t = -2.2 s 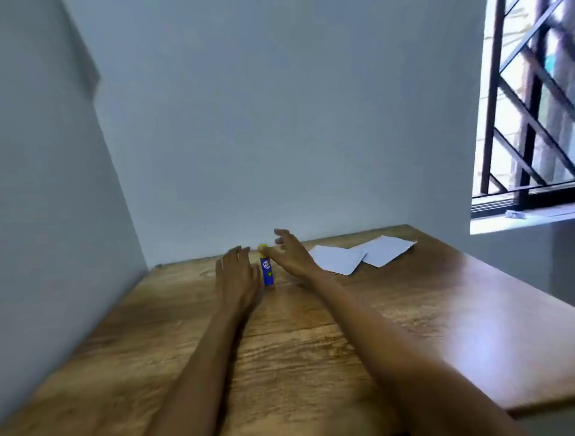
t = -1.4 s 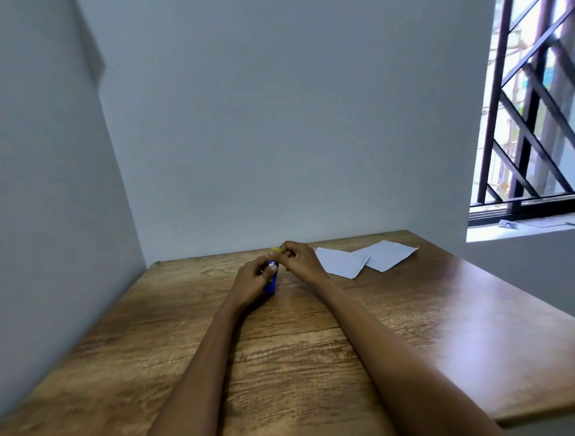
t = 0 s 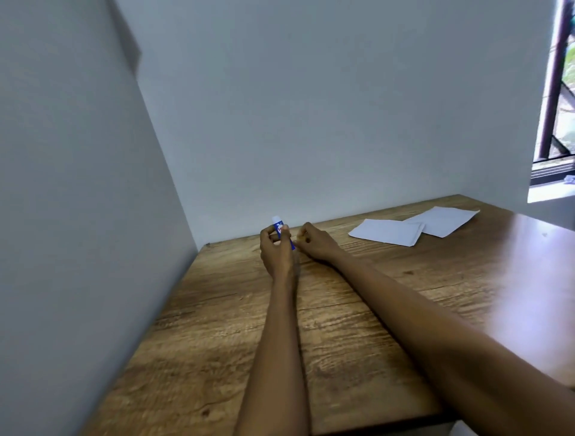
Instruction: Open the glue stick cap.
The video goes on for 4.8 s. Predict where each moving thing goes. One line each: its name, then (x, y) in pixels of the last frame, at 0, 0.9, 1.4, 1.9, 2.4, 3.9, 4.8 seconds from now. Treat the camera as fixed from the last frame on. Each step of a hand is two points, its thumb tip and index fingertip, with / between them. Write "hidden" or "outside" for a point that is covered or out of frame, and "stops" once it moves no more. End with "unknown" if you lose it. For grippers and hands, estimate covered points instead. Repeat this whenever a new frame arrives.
blue glue stick: (283, 233) (292, 224) (292, 222) (304, 223) (307, 222) (304, 222) (311, 219)
left hand: (284, 224)/(280, 226) (290, 218)/(285, 221) (294, 216)/(288, 220) (306, 217)/(300, 218) (308, 217)/(303, 216) (302, 217)/(301, 215) (313, 217)/(308, 213)
right hand: (293, 240)/(299, 238) (302, 232)/(297, 229) (309, 216)/(301, 229) (316, 224)/(318, 239) (318, 223)/(321, 241) (315, 224)/(317, 244) (320, 221)/(307, 231)

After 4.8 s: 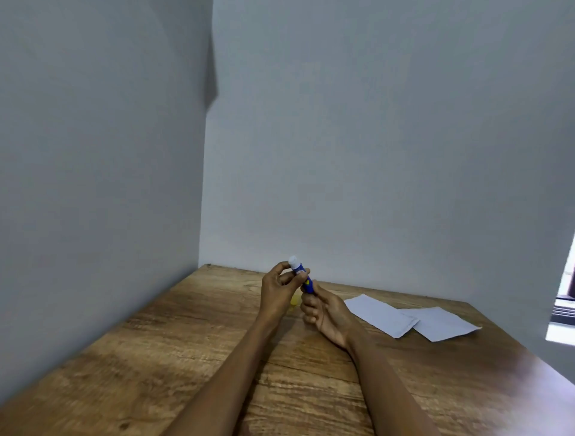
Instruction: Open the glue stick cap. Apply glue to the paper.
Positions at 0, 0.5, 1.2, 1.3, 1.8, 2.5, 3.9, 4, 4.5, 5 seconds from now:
blue glue stick: (303, 275) (305, 276) (307, 280) (301, 277) (297, 274) (291, 297) (292, 302) stops
white paper sheet: (382, 316) (382, 316) (382, 316) (382, 316) (382, 316) (382, 316) (382, 316) (382, 316) (379, 315) (369, 309)
left hand: (305, 273)/(302, 268) (311, 273)/(305, 268) (311, 276)/(306, 270) (305, 273)/(301, 268) (300, 270)/(295, 268) (298, 298)/(289, 295) (337, 319)/(337, 302) (353, 315)/(352, 297) (347, 303)/(339, 293) (345, 303)/(347, 294)
right hand: (312, 280)/(297, 285) (316, 275)/(310, 299) (314, 280)/(304, 297) (312, 276)/(297, 290) (310, 273)/(302, 296) (291, 308)/(283, 309) (367, 310)/(366, 290) (392, 317)/(391, 300) (411, 320)/(419, 309) (402, 281)/(403, 284)

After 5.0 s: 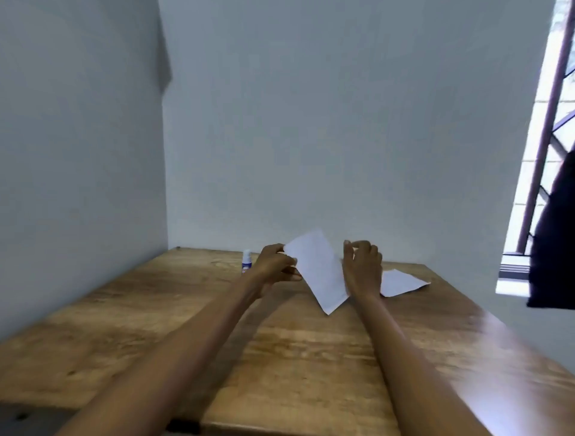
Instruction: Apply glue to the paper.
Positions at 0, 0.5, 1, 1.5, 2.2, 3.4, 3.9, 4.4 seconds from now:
blue glue stick: (246, 264) (246, 264) (245, 270) (248, 260) (244, 259) (247, 268) (281, 263) (281, 260)
white paper sheet: (319, 270) (253, 312) (255, 314) (255, 314) (257, 307) (256, 309) (263, 306) (255, 305)
left hand: (295, 264)/(298, 257) (211, 298)/(211, 294) (213, 300)/(209, 297) (208, 288)/(213, 289) (225, 301)/(233, 283) (225, 302)/(233, 294) (225, 301)/(232, 295) (220, 293)/(224, 285)
right hand: (348, 242)/(352, 246) (258, 292)/(261, 281) (243, 271)/(247, 270) (245, 253)/(251, 248) (239, 258)/(245, 266) (241, 269)/(249, 270) (276, 261)/(282, 265) (278, 257)/(280, 265)

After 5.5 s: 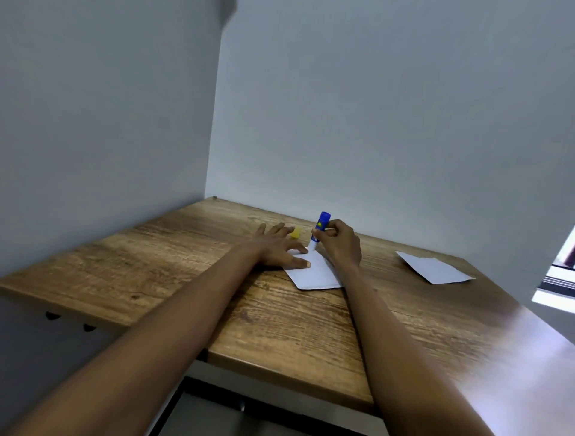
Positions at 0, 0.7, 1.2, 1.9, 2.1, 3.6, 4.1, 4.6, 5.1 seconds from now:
blue glue stick: (320, 229) (318, 232) (328, 227) (321, 231) (320, 231) (322, 226) (314, 229) (313, 229) (304, 233)
white paper sheet: (315, 272) (295, 255) (291, 257) (292, 256) (292, 256) (281, 263) (294, 270) (295, 267) (282, 257)
left hand: (307, 263)/(305, 249) (286, 248)/(271, 233) (294, 244)/(295, 228) (306, 258)/(301, 258) (306, 259)/(299, 258) (292, 253)/(294, 250) (296, 259)/(296, 248) (295, 258)/(291, 245) (274, 244)/(262, 235)
right hand: (313, 228)/(323, 227) (312, 231)/(318, 230) (324, 225)/(331, 227) (316, 229)/(323, 229) (313, 228)/(322, 229) (315, 223)/(325, 226) (308, 229)/(316, 229) (305, 230)/(313, 230) (298, 233)/(305, 234)

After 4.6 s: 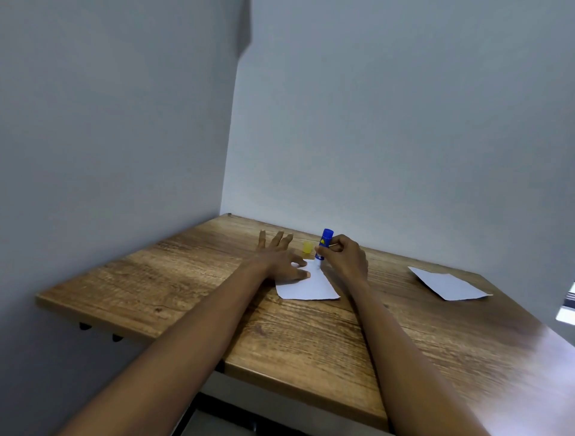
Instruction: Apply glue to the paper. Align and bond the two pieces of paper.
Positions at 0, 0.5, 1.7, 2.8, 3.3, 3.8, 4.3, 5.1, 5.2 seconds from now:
blue glue stick: (323, 245) (315, 249) (320, 245) (319, 255) (331, 252) (337, 242) (342, 248) stops
white paper sheet: (306, 282) (294, 272) (303, 280) (296, 274) stops
left hand: (307, 273)/(302, 260) (286, 260)/(275, 250) (302, 271)/(298, 258) (289, 262)/(279, 251) (289, 262)/(279, 252) (302, 260)/(310, 247) (339, 226)/(338, 238) (374, 258)/(385, 251) (393, 261)/(398, 252)
right hand: (316, 246)/(324, 246) (310, 249)/(316, 250) (313, 246)/(319, 245) (315, 250)/(325, 255) (326, 247)/(334, 253) (331, 243)/(341, 242) (337, 247)/(343, 243) (433, 267)/(427, 258) (456, 282)/(454, 275)

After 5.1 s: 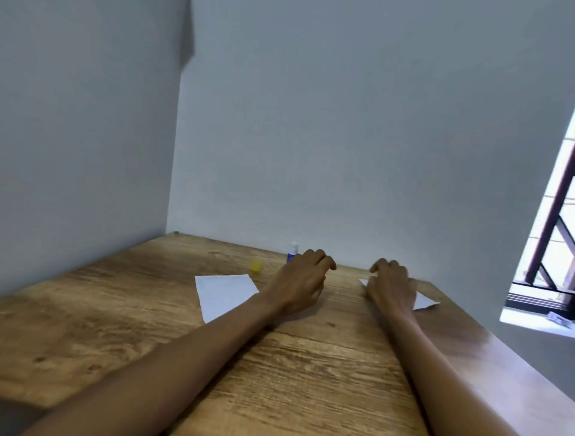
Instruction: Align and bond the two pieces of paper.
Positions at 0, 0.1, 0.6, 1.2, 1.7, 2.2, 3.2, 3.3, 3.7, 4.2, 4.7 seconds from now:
white paper sheet: (226, 295) (226, 295) (226, 295) (226, 295) (226, 295) (230, 298) (251, 299) (252, 301) (267, 277) (262, 301) (259, 297)
creased white paper sheet: (420, 300) (420, 300) (405, 287) (347, 259) (323, 277) (326, 279) (329, 279) (329, 278) (320, 256) (236, 253) (251, 250)
left hand: (320, 274)/(331, 265) (340, 276)/(345, 265) (366, 279)/(364, 273) (284, 242)/(283, 245) (200, 274)/(191, 262) (213, 276)/(197, 267) (236, 268)/(243, 261) (240, 275)/(243, 265) (250, 250)/(248, 245) (238, 248)/(244, 248) (245, 256)/(248, 254)
right hand: (381, 279)/(376, 269) (404, 292)/(402, 285) (390, 290)/(399, 283) (361, 272)/(357, 273) (357, 284)/(357, 292) (353, 286)/(350, 291) (352, 285)/(350, 289) (352, 284)/(352, 290) (342, 268)/(339, 272) (289, 257)/(290, 263) (296, 258)/(291, 265)

